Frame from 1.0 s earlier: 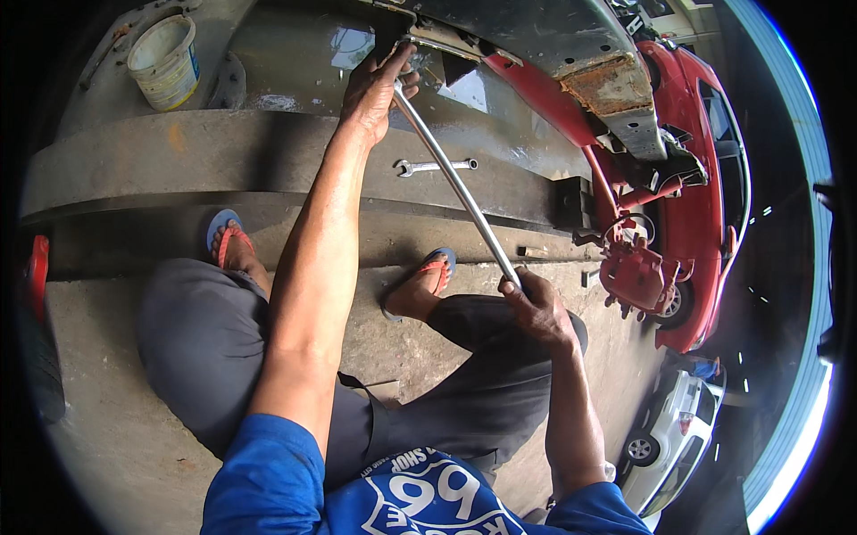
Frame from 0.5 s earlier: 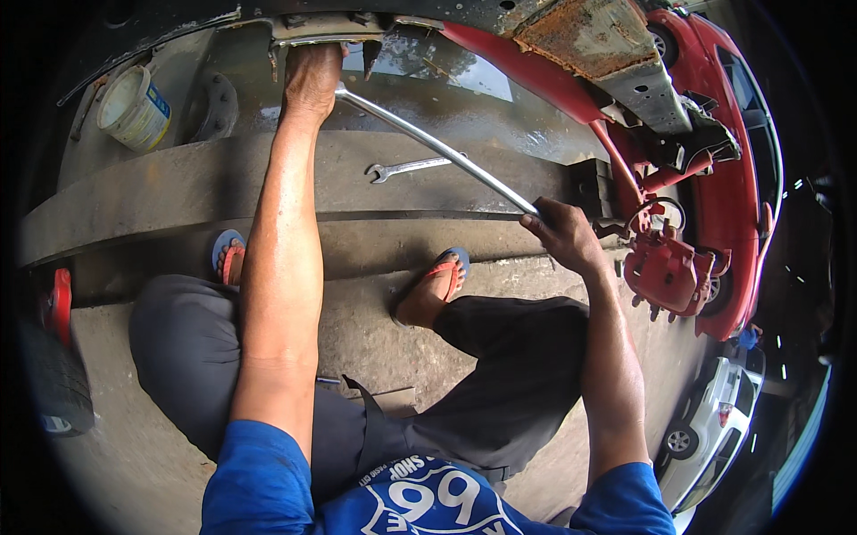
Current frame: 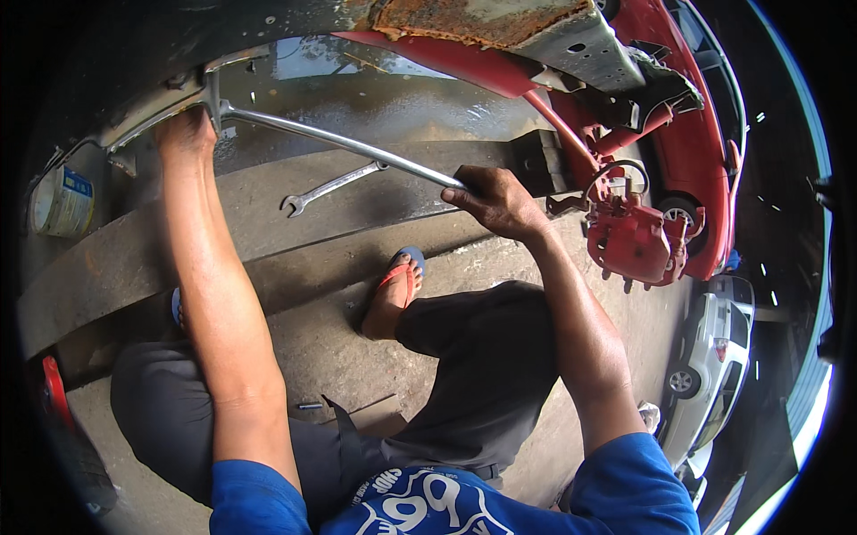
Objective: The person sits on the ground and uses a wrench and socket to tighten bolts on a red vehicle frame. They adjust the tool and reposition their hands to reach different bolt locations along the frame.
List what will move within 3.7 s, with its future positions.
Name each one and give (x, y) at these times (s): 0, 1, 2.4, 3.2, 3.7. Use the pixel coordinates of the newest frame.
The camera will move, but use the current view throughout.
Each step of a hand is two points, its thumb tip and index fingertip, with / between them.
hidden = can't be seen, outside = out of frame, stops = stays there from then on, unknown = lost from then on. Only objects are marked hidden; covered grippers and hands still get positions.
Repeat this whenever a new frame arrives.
long chrome socket wrench bar: (356, 146) (361, 131) (354, 176) (337, 189) (190, 212)
left hand: (192, 69)/(192, 51) (177, 110)/(166, 103) (206, 76)/(218, 83) (220, 71)/(227, 85) (225, 64)/(239, 64)
right hand: (444, 195)/(465, 198) (378, 152)/(411, 151) (430, 222)/(450, 238) (426, 260)/(447, 282) (187, 348)/(188, 374)

